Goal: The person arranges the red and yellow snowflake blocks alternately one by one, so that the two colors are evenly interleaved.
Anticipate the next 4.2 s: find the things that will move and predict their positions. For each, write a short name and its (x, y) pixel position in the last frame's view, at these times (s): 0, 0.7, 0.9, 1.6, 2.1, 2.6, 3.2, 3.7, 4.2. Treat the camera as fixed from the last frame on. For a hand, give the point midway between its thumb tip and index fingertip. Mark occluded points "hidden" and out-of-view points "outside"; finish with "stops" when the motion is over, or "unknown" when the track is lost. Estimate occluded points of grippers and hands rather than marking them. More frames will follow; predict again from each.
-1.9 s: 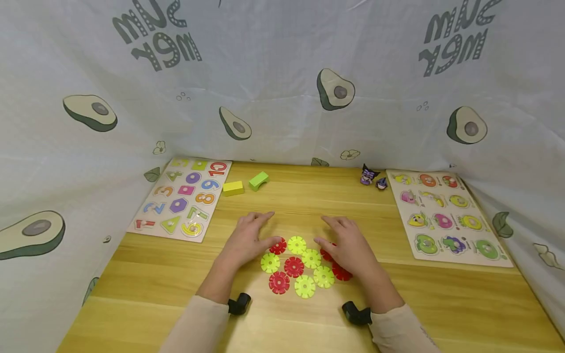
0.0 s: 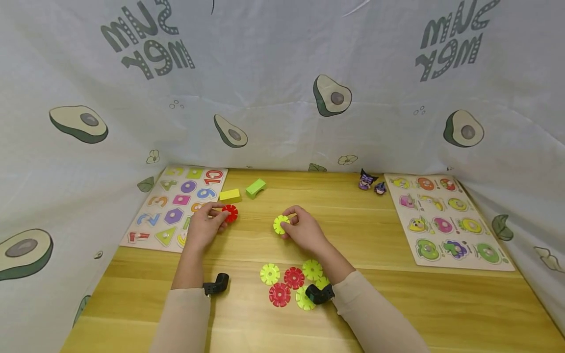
yellow snowflake block: (282, 225) (247, 213) stops
red snowflake block: (280, 294) (280, 294) (280, 294) (280, 294) (280, 294) (280, 294) (278, 296) (281, 293) (276, 253)
left hand: (237, 210) (232, 213) (232, 213) (234, 214) (234, 213) (254, 213) stops
right hand: (292, 221) (259, 214) (259, 213) (258, 215) (258, 214) (278, 246) (286, 300) (289, 295) (285, 252)

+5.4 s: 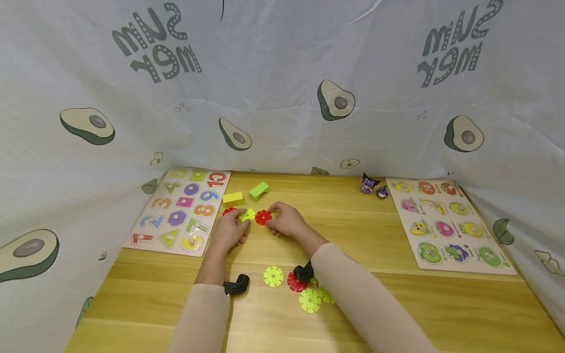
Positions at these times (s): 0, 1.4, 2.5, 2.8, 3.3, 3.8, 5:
yellow snowflake block: (273, 277) (275, 276) (276, 268) (281, 235) (282, 216) stops
left hand: (258, 216) (278, 218) (275, 217) (275, 217) (274, 217) (275, 217) (295, 218)
right hand: (277, 219) (283, 276) (285, 266) (291, 234) (294, 216) (294, 220) (306, 284)

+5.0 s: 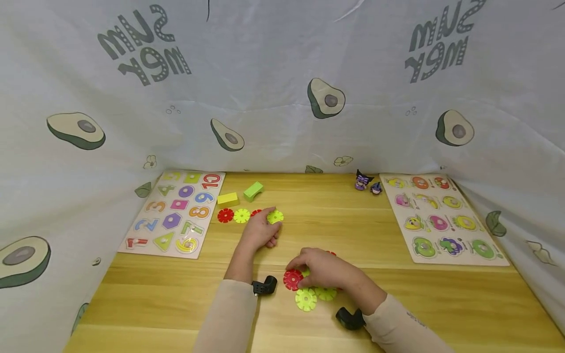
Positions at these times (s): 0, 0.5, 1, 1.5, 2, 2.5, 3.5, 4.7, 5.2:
red snowflake block: (293, 279) (294, 278) (295, 228) (291, 217) stops
yellow snowflake block: (305, 299) (305, 299) (305, 299) (305, 299) (305, 299) (305, 299) (306, 298) (314, 232) (311, 218)
left hand: (289, 216) (289, 217) (289, 217) (289, 217) (289, 217) (296, 222) (304, 218) stops
right hand: (302, 282) (304, 277) (305, 225) (304, 216) (304, 217) (311, 230) (316, 303) (325, 231) (323, 217)

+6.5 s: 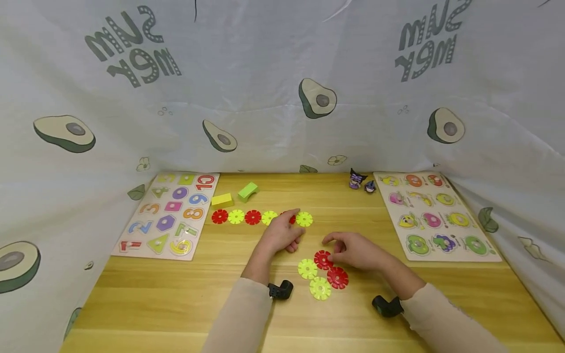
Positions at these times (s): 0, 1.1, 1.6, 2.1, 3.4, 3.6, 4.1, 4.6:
red snowflake block: (323, 260) (326, 252) (323, 220) stops
yellow snowflake block: (307, 269) (307, 269) (307, 269) (307, 269) (322, 260) (336, 238) (342, 221) (338, 220)
left hand: (313, 220) (316, 219) (316, 220) (316, 220) (335, 221) stops
right hand: (336, 253) (338, 248) (336, 218) (335, 218) (332, 258) (347, 235) (356, 220) (354, 219)

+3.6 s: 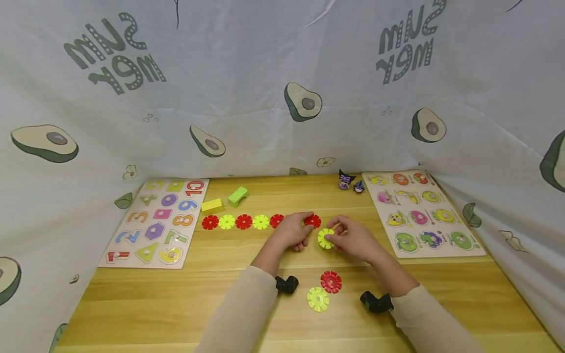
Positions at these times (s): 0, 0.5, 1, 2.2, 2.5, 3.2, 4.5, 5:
yellow snowflake block: (327, 238) (332, 222) stops
red snowflake block: (331, 281) (331, 281) (331, 281) (330, 281) (331, 281) (346, 249) (346, 220) (348, 221)
left hand: (325, 221) (325, 222) (325, 221) (343, 219) (343, 220) (343, 220) (344, 220) (348, 224)
right hand: (337, 235) (346, 220) (344, 219) (340, 284) (341, 284) (356, 247) (360, 224) (339, 278)

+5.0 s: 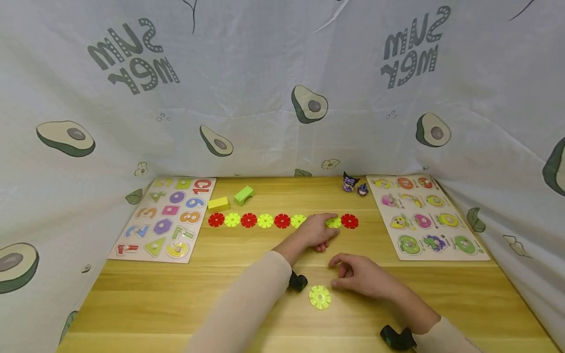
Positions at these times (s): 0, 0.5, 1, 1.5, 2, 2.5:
yellow snowflake block: (320, 297) (325, 302) (340, 305) (366, 244) (369, 222) (366, 221)
left hand: (351, 225) (365, 223) stops
right hand: (341, 277) (335, 306) (352, 302) (377, 240) (383, 219) (383, 220)

